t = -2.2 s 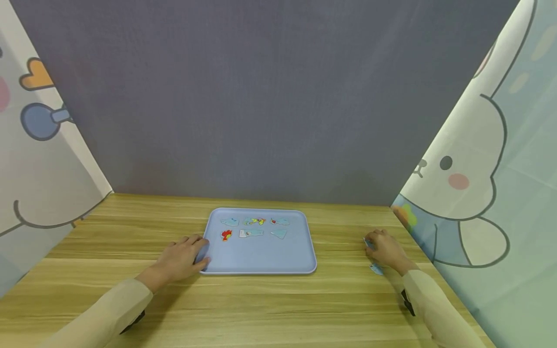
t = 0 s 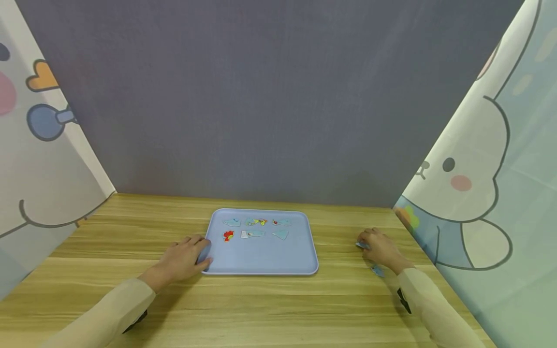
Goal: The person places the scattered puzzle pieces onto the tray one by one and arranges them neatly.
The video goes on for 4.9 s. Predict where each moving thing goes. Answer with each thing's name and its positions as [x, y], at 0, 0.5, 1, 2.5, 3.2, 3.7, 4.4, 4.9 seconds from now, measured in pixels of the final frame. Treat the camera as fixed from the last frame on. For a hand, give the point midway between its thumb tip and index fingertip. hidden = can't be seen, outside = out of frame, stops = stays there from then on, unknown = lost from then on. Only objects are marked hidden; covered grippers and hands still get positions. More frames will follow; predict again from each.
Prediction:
long light blue puzzle piece: [362, 246] [349, 246] [331, 247] [280, 253] [260, 252] [247, 251] [232, 249] [225, 250]
right hand: [365, 252] [350, 254] [332, 254] [278, 258] [260, 258] [246, 256] [229, 254] [221, 256]

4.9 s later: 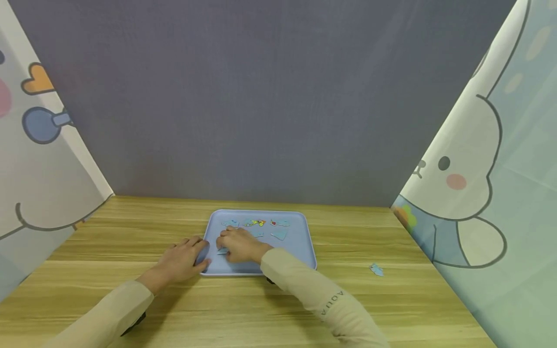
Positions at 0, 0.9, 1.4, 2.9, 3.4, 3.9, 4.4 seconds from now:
right hand: [220, 257] [216, 258] [216, 258] [260, 258] [283, 256] [304, 257] [319, 257]

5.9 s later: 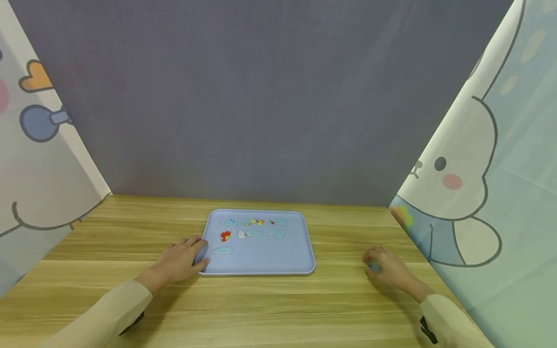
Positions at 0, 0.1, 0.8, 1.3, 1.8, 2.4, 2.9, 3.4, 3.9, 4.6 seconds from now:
small light blue puzzle piece: [374, 268] [375, 268] [375, 269] [374, 270] [374, 269] [365, 264] [351, 260] [332, 255] [313, 252] [290, 249]
right hand: [369, 272] [370, 273] [374, 275] [374, 275] [374, 276] [366, 271] [348, 267] [328, 263] [310, 258] [283, 257]

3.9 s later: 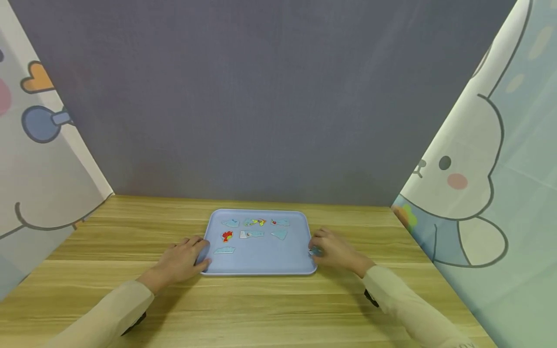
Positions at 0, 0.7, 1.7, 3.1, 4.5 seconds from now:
small light blue puzzle piece: [315, 252] [292, 249] [259, 247] [251, 247] [252, 248]
right hand: [312, 259] [285, 257] [253, 255] [244, 256] [272, 247]

